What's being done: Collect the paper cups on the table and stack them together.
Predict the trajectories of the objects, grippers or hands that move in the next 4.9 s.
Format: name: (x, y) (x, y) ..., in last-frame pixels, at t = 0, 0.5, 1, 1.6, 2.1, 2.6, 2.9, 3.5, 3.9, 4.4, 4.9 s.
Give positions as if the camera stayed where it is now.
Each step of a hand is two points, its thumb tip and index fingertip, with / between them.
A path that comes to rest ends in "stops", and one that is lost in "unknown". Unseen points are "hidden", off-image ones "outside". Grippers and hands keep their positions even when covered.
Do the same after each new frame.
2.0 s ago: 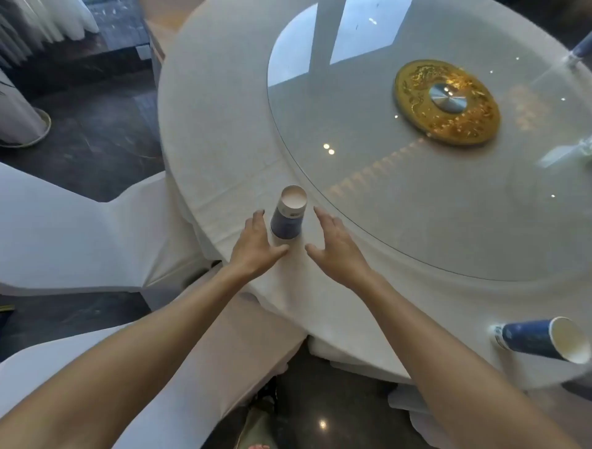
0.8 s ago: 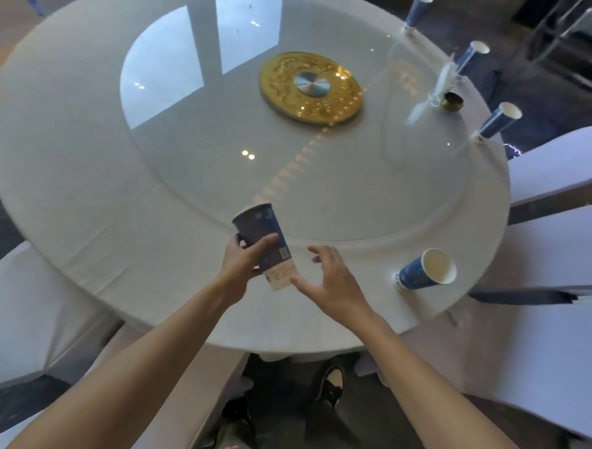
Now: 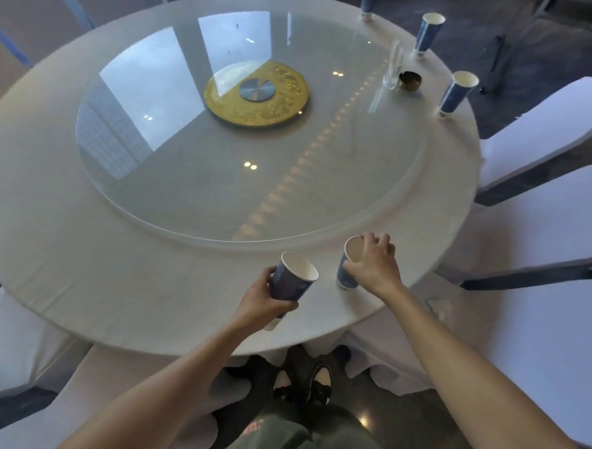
blue paper cup: (290, 285) (361, 291) (434, 320) (428, 315) (414, 317) (472, 302) (539, 299) outside outside outside (585, 194)
blue paper cup: (352, 263) (409, 272) (444, 308) (429, 312) (416, 314) (466, 296) (521, 284) outside outside (590, 184) (562, 185)
crumpled white tissue: (438, 308) (438, 308) (438, 308) (438, 308) (437, 322) (496, 286) hidden hidden hidden hidden hidden
left hand: (293, 308)/(283, 272) (363, 322)/(356, 281) (453, 344)/(440, 305) (446, 328)/(424, 304) (430, 328)/(411, 309) (489, 319)/(470, 289) (563, 323)/(550, 286) outside outside outside outside/(573, 187)
right hand: (346, 262)/(362, 243) (421, 268)/(435, 249) (449, 314)/(452, 292) (450, 310)/(448, 292) (445, 327)/(438, 323) (495, 276)/(499, 279) (569, 286)/(566, 300) outside outside outside outside

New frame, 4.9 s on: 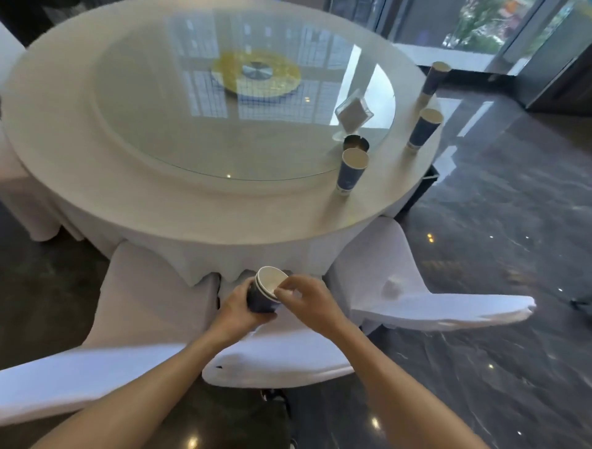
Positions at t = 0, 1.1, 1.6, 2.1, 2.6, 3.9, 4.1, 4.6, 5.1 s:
blue paper cup: (260, 297) (277, 299) (317, 266) (348, 238) (326, 242) (431, 212) (428, 224) (386, 254) (392, 266)
blue paper cup: (272, 281) (285, 290) (324, 257) (352, 222) (328, 227) (431, 199) (426, 212) (390, 244) (396, 258)
blue paper cup: (351, 170) (351, 170) (351, 170) (351, 170) (348, 169) (427, 232) (426, 241) (381, 261) (386, 274)
crumpled white tissue: hidden (304, 296) (327, 244) (351, 229) (326, 231) (430, 204) (426, 216) (389, 248) (396, 262)
crumpled white tissue: (393, 286) (393, 286) (393, 286) (393, 286) (393, 286) (393, 286) (393, 286) (393, 286) (406, 290)
left hand: (277, 315)/(265, 284) (287, 306)/(274, 292) (335, 274)/(314, 255) (365, 244)/(343, 226) (341, 249)/(322, 232) (449, 214)/(421, 199) (445, 225)/(416, 213) (403, 256)/(380, 243) (410, 270)/(386, 257)
right hand: (281, 287)/(282, 288) (306, 295)/(304, 293) (325, 248)/(327, 246) (361, 204)/(353, 204) (342, 172)/(360, 151) (432, 221)/(433, 194) (439, 241)/(431, 207) (401, 277)/(391, 257) (410, 288)/(407, 288)

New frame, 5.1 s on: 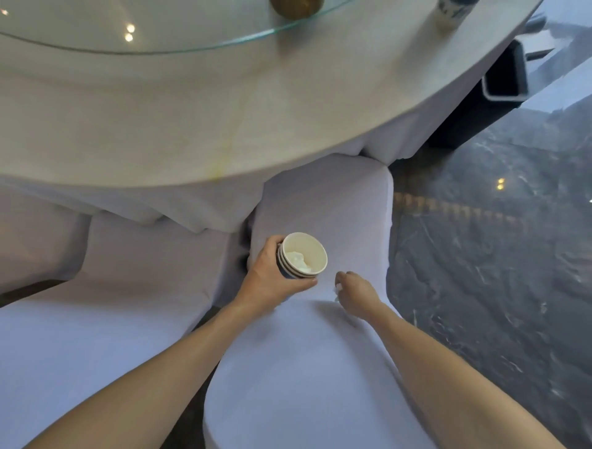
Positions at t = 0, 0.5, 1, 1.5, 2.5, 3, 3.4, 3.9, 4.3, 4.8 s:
blue paper cup: (288, 268) (381, 272) (495, 267) outside outside outside outside hidden hidden hidden
blue paper cup: (303, 254) (416, 266) outside outside outside outside outside outside outside outside
blue paper cup: (284, 272) (361, 263) (459, 306) (514, 276) (451, 59) outside outside outside hidden hidden
blue paper cup: (455, 9) (455, 9) (455, 9) (455, 9) outside outside outside outside outside outside
crumpled white tissue: (339, 290) (449, 226) (561, 236) outside outside outside outside outside outside outside
left hand: (313, 284)/(291, 245) (438, 310)/(397, 242) outside/(564, 266) outside outside outside outside outside outside outside
right hand: (344, 290)/(341, 287) (444, 225)/(454, 224) outside/(584, 325) outside outside outside outside outside outside outside

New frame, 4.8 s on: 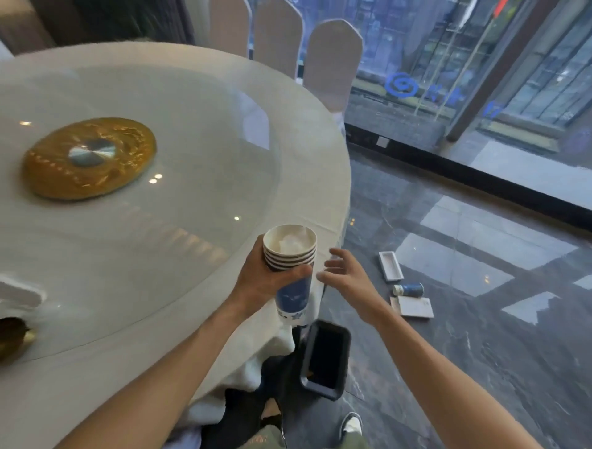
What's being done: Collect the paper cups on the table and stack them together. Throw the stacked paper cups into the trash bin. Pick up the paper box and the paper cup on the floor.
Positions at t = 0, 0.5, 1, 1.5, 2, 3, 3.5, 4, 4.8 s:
blue paper cup: (290, 241) (216, 229) (267, 206) (361, 280) (368, 327) (319, 378) (313, 363) stops
blue paper cup: (292, 290) (239, 275) (297, 245) (369, 303) hidden hidden hidden hidden hidden
blue paper cup: (271, 265) (271, 262) (326, 276) (376, 317) (382, 349) hidden hidden hidden hidden
crumpled white tissue: (291, 243) (215, 229) (303, 258) (368, 279) (379, 322) (327, 361) (324, 349) hidden hidden
left hand: (309, 270)/(284, 237) (242, 246)/(211, 227) (296, 215)/(271, 203) (386, 310)/(366, 277) (365, 317)/(371, 322) (318, 372)/(323, 372) (325, 368)/(323, 363) (419, 310)/(402, 296) (458, 239)/(438, 225)
right hand: (316, 277)/(327, 252) (261, 278)/(274, 252) (317, 292)/(329, 268) (362, 328)/(377, 308) (369, 353)/(382, 327) (328, 365)/(330, 367) (351, 369)/(345, 370) (451, 332)/(449, 323) (486, 244)/(495, 231)

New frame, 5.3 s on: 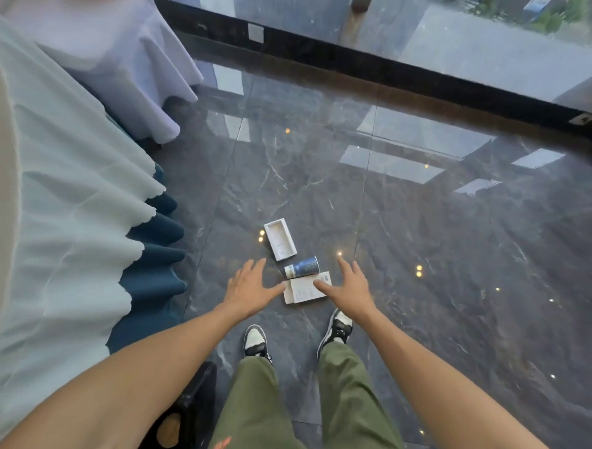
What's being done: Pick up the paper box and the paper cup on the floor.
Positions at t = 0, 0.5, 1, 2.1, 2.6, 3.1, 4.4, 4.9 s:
blue paper cup: (302, 268) (302, 268) (306, 271) (271, 239) (278, 243) (292, 240) outside outside
white paper box with flap: (307, 288) (307, 288) (307, 288) (288, 250) (295, 261) (313, 262) outside outside
white paper box tray: (280, 240) (280, 240) (280, 240) (283, 224) (293, 233) hidden outside outside
left hand: (286, 282)/(263, 258) (304, 279)/(294, 262) (299, 286)/(293, 277) (278, 250)/(272, 248) (284, 254)/(283, 251) (294, 254)/(295, 256) outside outside
right hand: (315, 282)/(339, 258) (318, 285)/(332, 274) (308, 281)/(316, 281) (291, 238)/(295, 239) (297, 250)/(300, 251) (317, 250)/(313, 255) outside outside

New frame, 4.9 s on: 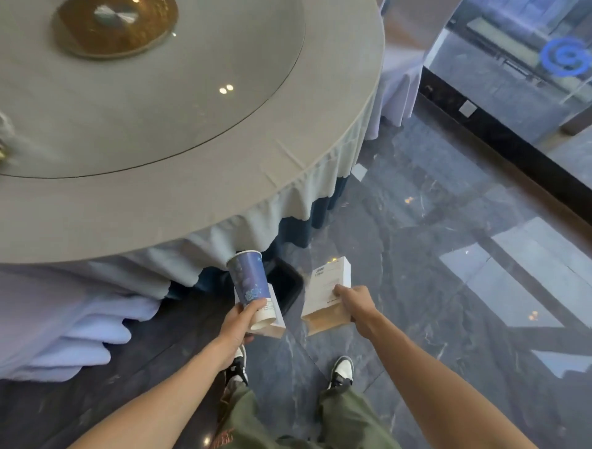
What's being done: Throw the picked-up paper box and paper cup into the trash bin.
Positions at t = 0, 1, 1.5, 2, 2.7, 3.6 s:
blue paper cup: (252, 285) (219, 281) (228, 281) (224, 288) (228, 293) (264, 300)
white paper box with flap: (327, 292) (239, 269) stops
white paper box tray: (273, 317) (228, 309) (245, 302) (265, 291) (260, 288) (265, 278)
left hand: (265, 302)/(261, 304) (219, 296)/(226, 300) (226, 294)/(234, 301) (228, 301)/(227, 304) (230, 309)/(227, 308) (246, 308)/(241, 315)
right hand: (335, 292)/(340, 295) (272, 299)/(276, 303) (244, 318)/(241, 327) (264, 298)/(271, 303) (262, 298)/(265, 305) (261, 297)/(263, 307)

